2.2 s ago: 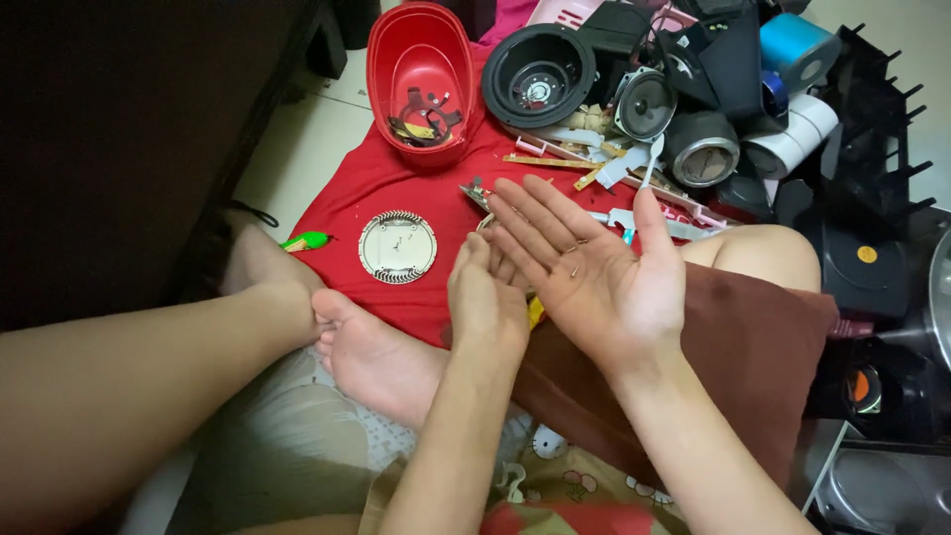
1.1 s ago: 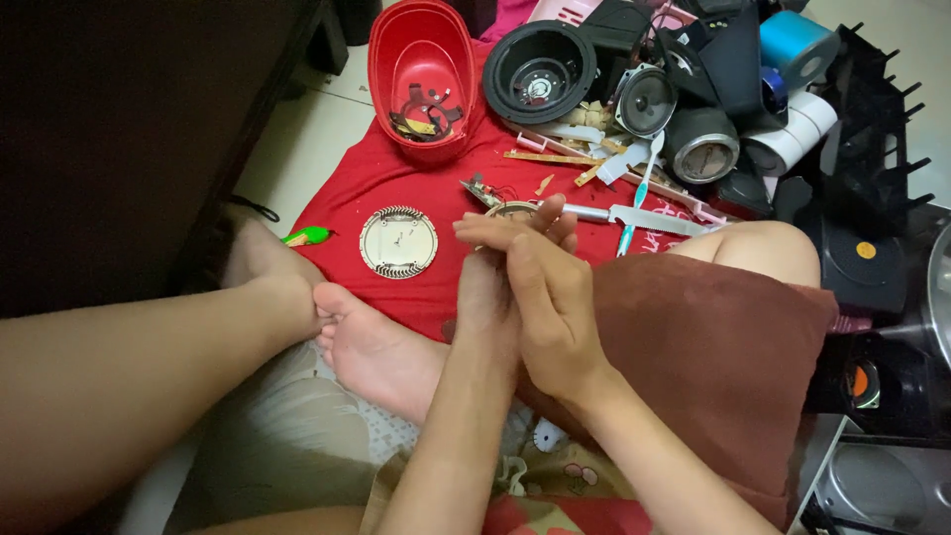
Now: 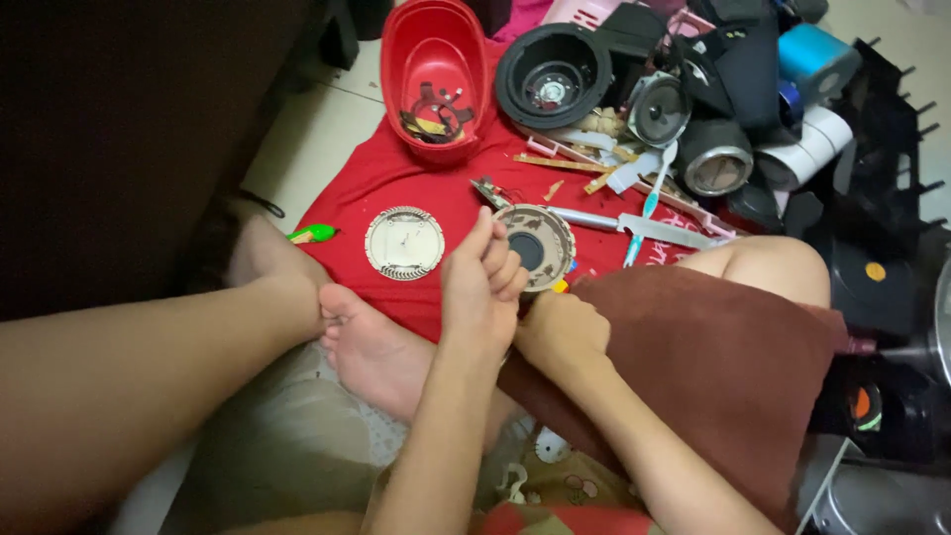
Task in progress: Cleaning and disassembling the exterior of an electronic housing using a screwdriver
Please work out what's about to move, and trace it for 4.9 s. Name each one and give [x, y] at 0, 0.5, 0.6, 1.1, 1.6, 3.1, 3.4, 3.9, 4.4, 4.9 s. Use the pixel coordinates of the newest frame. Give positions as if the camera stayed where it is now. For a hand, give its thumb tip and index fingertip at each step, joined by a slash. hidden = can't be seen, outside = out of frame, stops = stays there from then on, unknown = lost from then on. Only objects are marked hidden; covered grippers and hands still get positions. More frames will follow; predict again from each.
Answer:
yellow and red screwdriver: [559, 288] [588, 309] [633, 288] [752, 214] [758, 252] [715, 198] [699, 202] [723, 205] [752, 207] [768, 208]
left hand: [480, 208]/[498, 232] [469, 206]/[489, 230] [470, 207]/[490, 232] [497, 223]/[503, 252] [522, 227]/[520, 259] [520, 246]/[513, 271] [513, 243]/[513, 272] [481, 237]/[500, 263] [435, 196]/[451, 216] [477, 173]/[482, 205]
right hand: [518, 322]/[549, 329] [594, 291]/[588, 313] [642, 263]/[630, 290] [713, 218]/[708, 207] [700, 229]/[716, 245] [676, 179]/[679, 172] [675, 182]/[682, 182] [713, 186]/[708, 193] [728, 197]/[718, 201] [737, 202]/[728, 203]

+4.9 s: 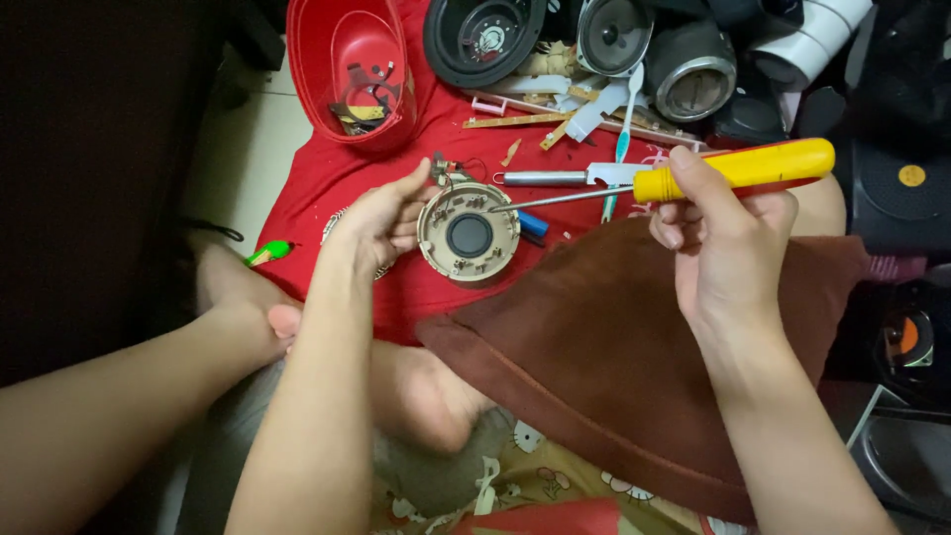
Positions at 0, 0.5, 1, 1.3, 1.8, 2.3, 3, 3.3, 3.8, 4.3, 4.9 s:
yellow and red screwdriver: [687, 178] [687, 171] [673, 168] [666, 168] [684, 167] [707, 149] [520, 157] [486, 157] [470, 147] [464, 124] [458, 129]
green circuit board: [446, 171] [450, 166] [452, 184] [443, 194] [441, 190] [485, 214] [508, 248] [500, 247] [495, 247] [497, 248] [489, 249]
left hand: [423, 161]/[435, 195] [461, 168]/[454, 183] [423, 172]/[427, 196] [421, 207]/[404, 223] [421, 188]/[441, 213] [470, 249]/[472, 224] [473, 280]/[479, 252] stops
right hand: [689, 156]/[683, 158] [692, 147]/[689, 157] [678, 145]/[672, 148] [664, 148]/[662, 150] [688, 145]/[683, 151] [711, 124]/[716, 121] [485, 167]/[494, 151] [451, 168]/[460, 156] [441, 155]/[453, 140] [429, 136]/[452, 128] [422, 137]/[448, 135]

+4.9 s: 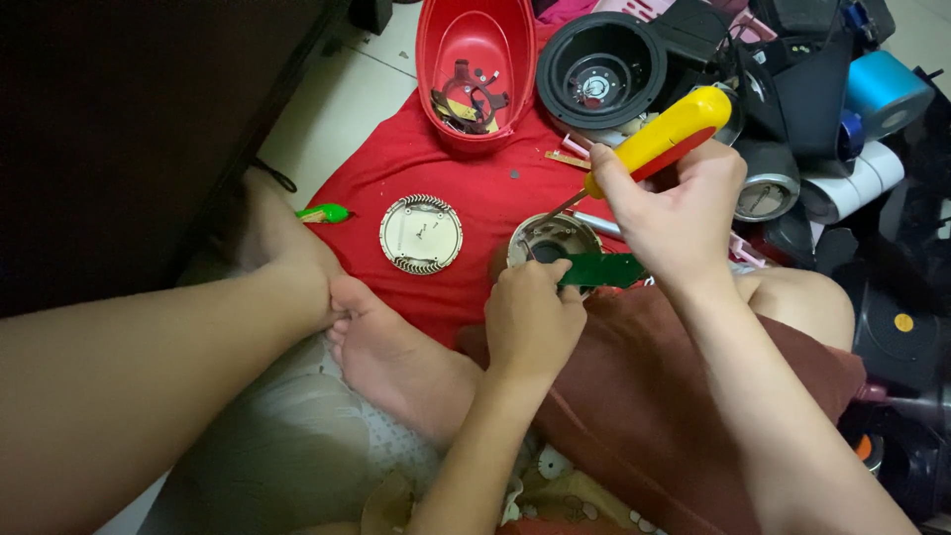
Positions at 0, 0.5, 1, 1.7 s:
yellow and red screwdriver: [640, 155] [633, 159] [644, 179] [656, 211]
green circuit board: [600, 270] [603, 277] [615, 307] [615, 307]
left hand: [565, 289]/[561, 267] [592, 294]/[573, 258] [577, 232]/[572, 219] [574, 243]/[571, 230]
right hand: [602, 150]/[622, 156] [591, 161]/[615, 155] [585, 159]/[630, 190] [643, 195]/[696, 194]

